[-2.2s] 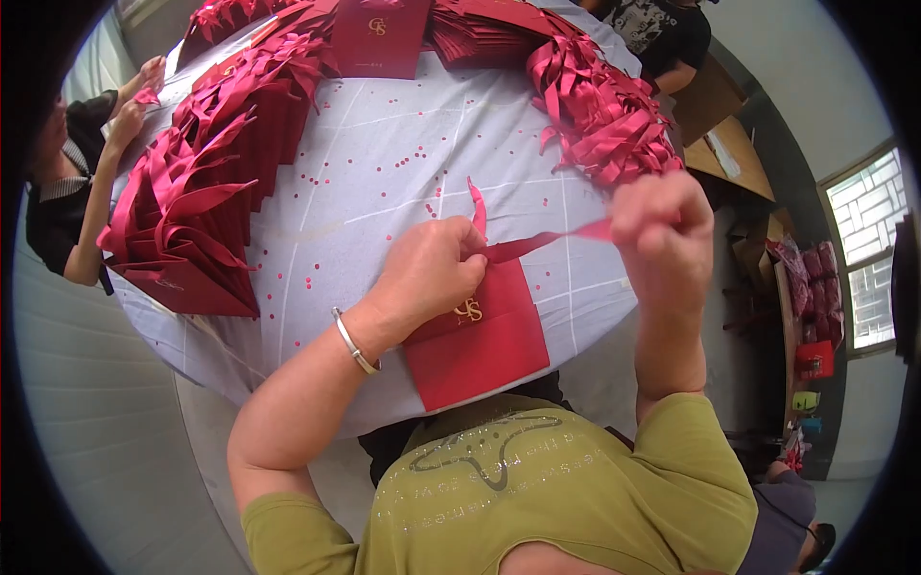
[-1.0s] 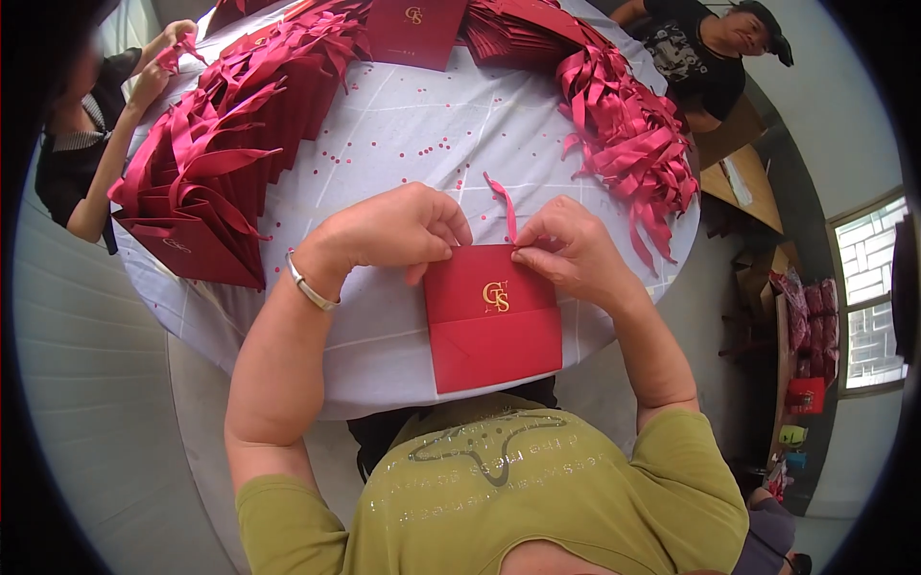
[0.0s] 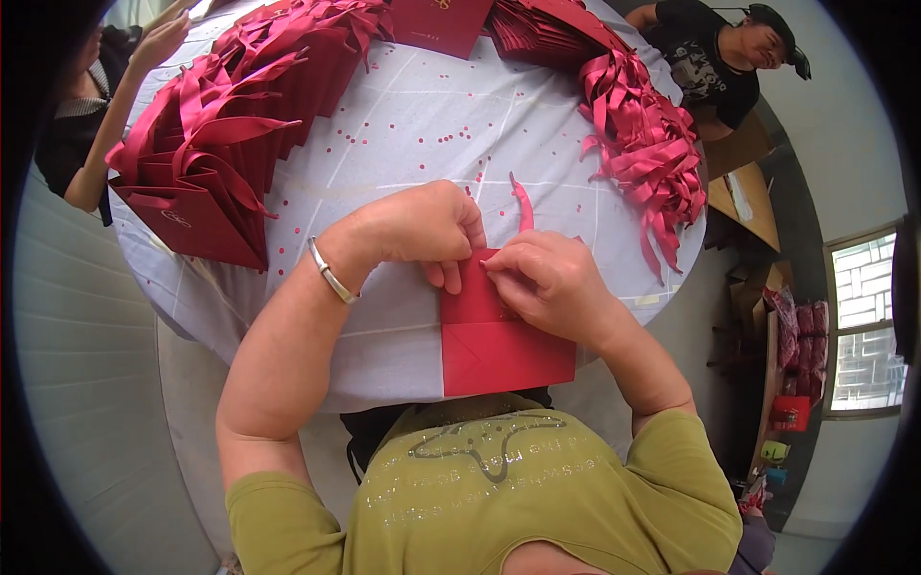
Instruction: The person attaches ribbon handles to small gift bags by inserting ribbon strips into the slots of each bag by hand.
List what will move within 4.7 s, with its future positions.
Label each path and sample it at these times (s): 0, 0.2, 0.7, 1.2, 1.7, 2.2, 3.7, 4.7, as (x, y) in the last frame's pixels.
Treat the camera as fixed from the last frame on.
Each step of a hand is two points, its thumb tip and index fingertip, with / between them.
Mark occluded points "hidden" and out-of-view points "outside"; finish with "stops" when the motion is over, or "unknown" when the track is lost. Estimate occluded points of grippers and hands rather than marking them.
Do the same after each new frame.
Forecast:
red gift bag with gold logo: (504, 325) (505, 326) (505, 326) (508, 322) (509, 322) (509, 325) (529, 323) (531, 322)
pink satin ribbon: (525, 216) (526, 216) (522, 205) (523, 248) (516, 245) (543, 230) (556, 252) (551, 265)
left hand: (462, 254)/(472, 256) (462, 256)/(472, 258) (465, 253)/(472, 259) (480, 270)/(484, 254) (481, 266)/(480, 259) (476, 274)/(476, 267) (489, 267)/(491, 267) (487, 275)/(489, 272)
right hand: (500, 277)/(503, 268) (499, 274)/(501, 268) (484, 262)/(485, 255) (553, 249)/(530, 220) (536, 228)/(533, 210) (524, 214)/(518, 217) (505, 251)/(488, 233) (497, 262)/(472, 248)

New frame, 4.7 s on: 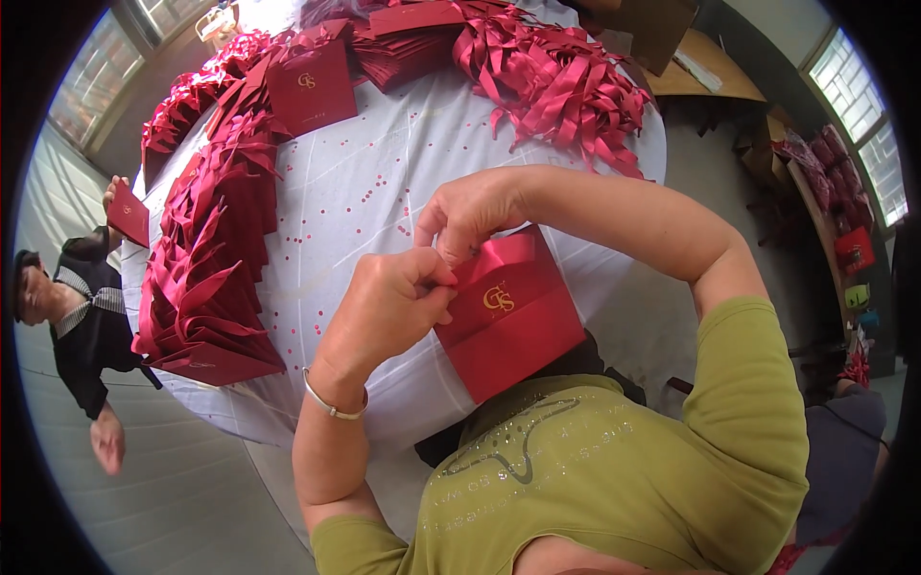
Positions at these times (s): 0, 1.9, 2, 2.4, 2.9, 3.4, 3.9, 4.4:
pink satin ribbon: (501, 253) (478, 264) (477, 263) (469, 273) (472, 272) (489, 269) stops
right hand: (451, 276)/(430, 273) (453, 209)/(466, 204) (453, 202)/(465, 199) (482, 261)/(475, 244) (489, 262)/(485, 248) (511, 242)/(538, 234) (490, 226)/(508, 233) (503, 217)/(517, 211)

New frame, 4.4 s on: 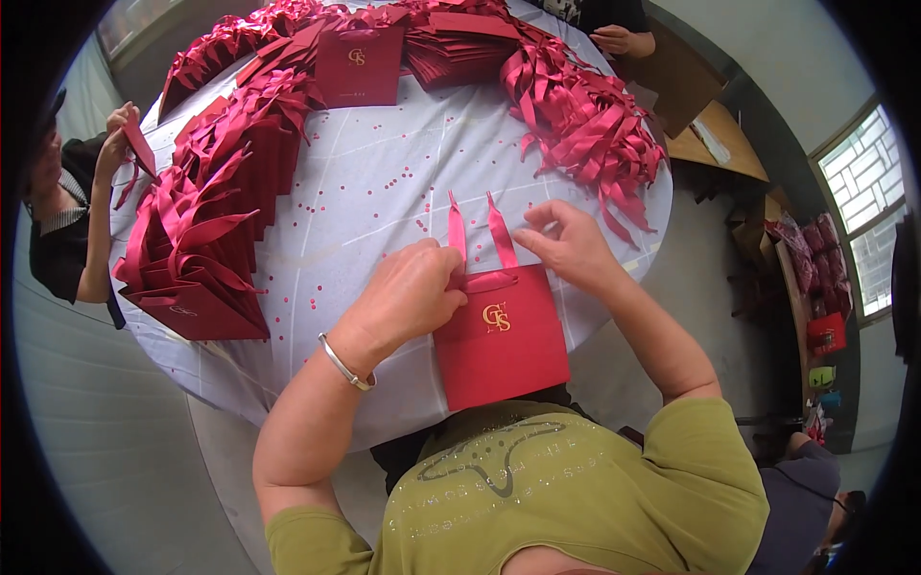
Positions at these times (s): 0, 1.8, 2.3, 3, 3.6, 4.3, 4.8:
red gift bag with gold logo: (499, 335) (461, 297) (485, 294) (472, 296) (467, 294) (470, 299) (482, 301)
pink satin ribbon: (486, 280) (479, 197) stops
pink satin ribbon: hidden hidden (541, 147) (552, 231) (554, 233) (557, 228) (545, 197)
left hand: (457, 296)/(448, 281) (401, 223)/(389, 226) (432, 235)/(428, 231) (460, 252)/(466, 235) (470, 237)/(478, 230) (477, 242)/(478, 240) (479, 245)/(481, 239)
right hand: (516, 236)/(528, 234) (469, 317)/(467, 288) (540, 174)/(539, 169) (491, 321)/(486, 312) (491, 330)/(485, 317) (496, 302)/(497, 290) (506, 244)/(512, 238)

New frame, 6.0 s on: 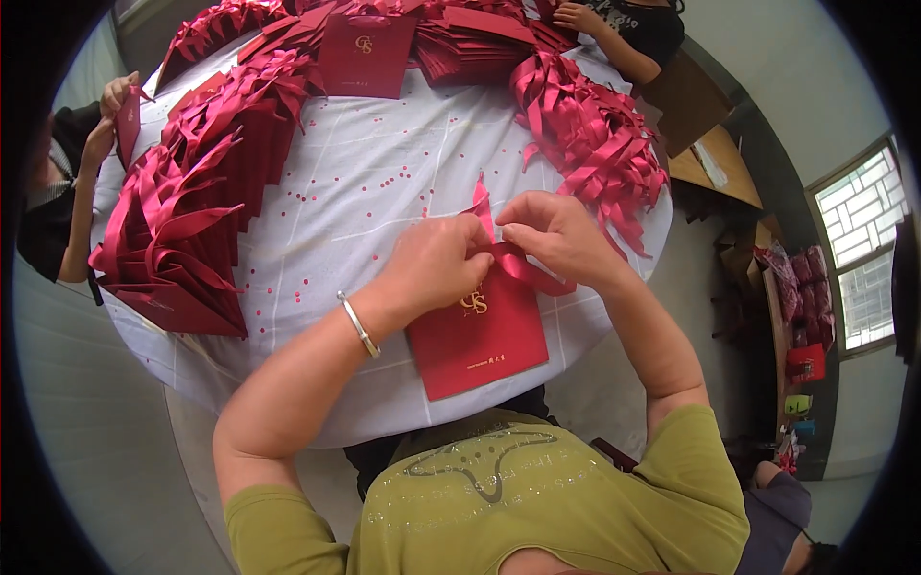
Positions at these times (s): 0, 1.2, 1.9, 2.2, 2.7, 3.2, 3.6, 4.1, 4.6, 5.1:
red gift bag with gold logo: (476, 322) (475, 332) (481, 347) (481, 347) (480, 346) (483, 341) stops
pink satin ribbon: (482, 208) (471, 219) (476, 233) (473, 233) (474, 231) (477, 222) (472, 222) (473, 223) (467, 225) (472, 214)
pink satin ribbon: (532, 275) (541, 303) (531, 265) (522, 287) (518, 288) (557, 288) (567, 269) (570, 247) (507, 251) (495, 231)
left hand: (483, 258)/(478, 246) (490, 274)/(486, 259) (499, 291)/(500, 278) (499, 286)/(500, 275) (496, 286)/(497, 276) (497, 281)/(498, 270) (494, 278)/(495, 270) (490, 285)/(502, 271) (499, 279)/(488, 270) (466, 276)/(481, 255)
right hand: (506, 230)/(501, 224) (492, 257)/(485, 242) (502, 182)/(504, 178) (529, 312)/(532, 281) (527, 308)/(538, 303) (582, 308)/(579, 279) (647, 315)/(636, 256) (644, 184)/(636, 140) (514, 186)/(484, 149) (499, 269)/(498, 261)

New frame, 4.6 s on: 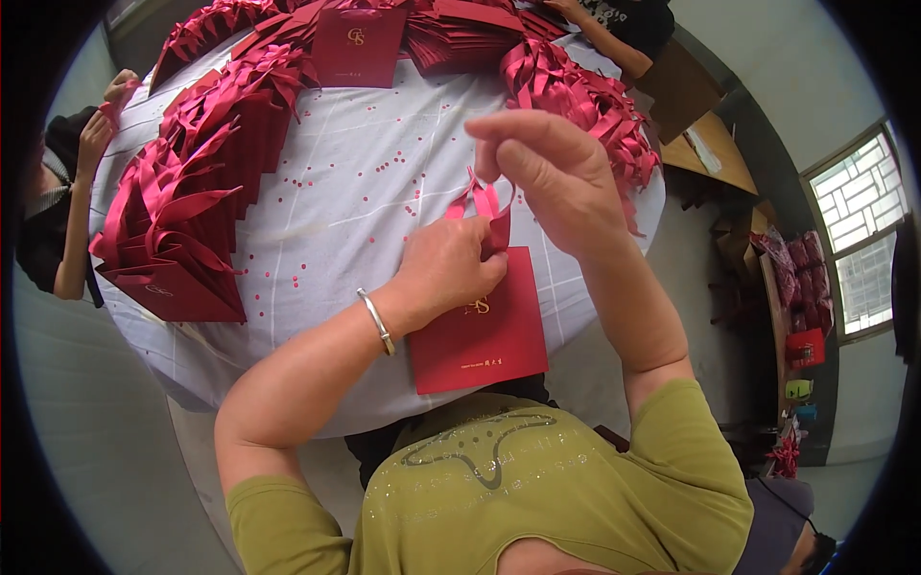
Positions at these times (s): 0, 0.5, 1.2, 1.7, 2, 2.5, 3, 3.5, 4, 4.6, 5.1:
red gift bag with gold logo: (476, 322) (477, 315) (484, 316) (493, 313) (491, 319) (488, 320) (488, 324) (499, 310) (498, 311) (502, 318) (509, 323)
pink satin ribbon: (460, 204) (466, 193) (470, 210) (473, 210) (473, 207) (473, 207) (471, 204) (476, 208) (478, 209) (462, 200) (482, 216)
pink satin ribbon: (501, 224) (488, 210) (491, 211) (488, 210) (488, 210) (490, 210) (490, 202) (482, 252) (493, 246) (474, 235) (503, 257)
left hand: (494, 257)/(483, 249) (462, 255)/(476, 234) (443, 260)/(462, 245) (435, 273)/(448, 269) (440, 272)/(448, 268) (444, 271)/(447, 271) (446, 267)/(447, 269) (454, 265)/(459, 254) (453, 262)/(463, 255) (457, 267)/(474, 263) (459, 277)/(458, 271)
right hand: (503, 154)/(474, 121) (494, 246)/(493, 239) (501, 251)/(504, 241) (504, 243)/(503, 231) (472, 279)/(476, 270) (471, 275)/(477, 270) (460, 265)/(466, 263) (488, 243)/(469, 191) (523, 244)/(532, 231) (484, 219)/(473, 211) (481, 253)/(472, 252)

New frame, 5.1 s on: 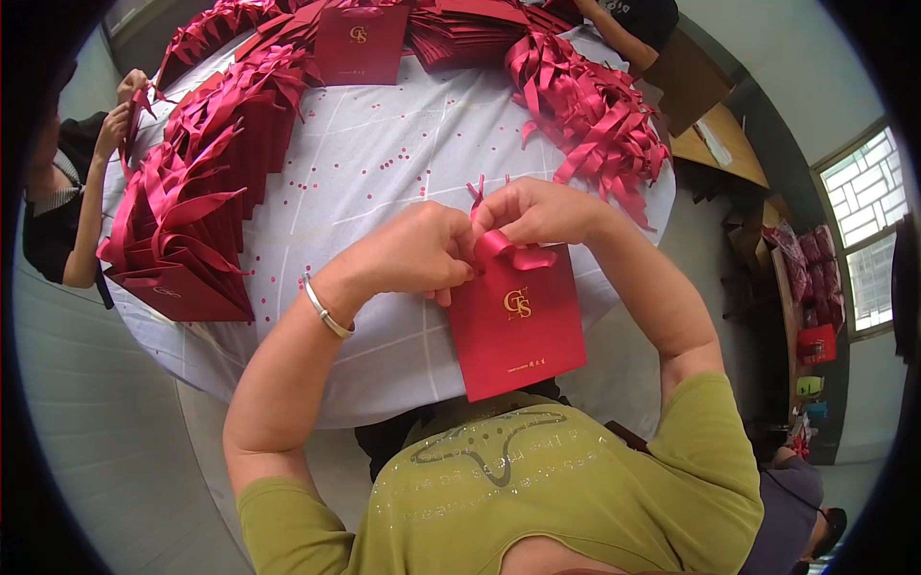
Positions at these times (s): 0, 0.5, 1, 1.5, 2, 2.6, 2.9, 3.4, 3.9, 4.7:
red gift bag with gold logo: (517, 319) (525, 321) (529, 336) (517, 322) (513, 323) (381, 19) (352, 49) (341, 48) stops
pink satin ribbon: (489, 211) (509, 227) (528, 244) (511, 229) (507, 225) hidden hidden hidden hidden hidden
pink satin ribbon: (511, 253) (523, 277) (495, 242) (511, 264) (509, 267) outside (371, 10) (352, 12) stops
red gift bag with gold logo: (481, 11) (481, 11) (481, 11) (481, 11) (481, 11) (481, 11) (481, 11) (481, 11) (470, 14) (451, 145)
left hand: (467, 273)/(466, 267) (469, 275)/(467, 266) (472, 287)/(469, 277) (466, 270)/(460, 265) (466, 261)/(444, 247) (403, 161)/(396, 168) (413, 170)/(402, 172) (415, 176)/(403, 170) (412, 180)/(402, 172) (395, 136)/(412, 148)
right hand: (489, 248)/(480, 248) (490, 268)/(473, 264) (478, 195)/(475, 188) (490, 154)/(490, 148) (547, 264)/(550, 253) outside (407, 19)/(411, 18) (409, 45)/(418, 19) (498, 33)/(487, 23) (495, 192)/(478, 178)

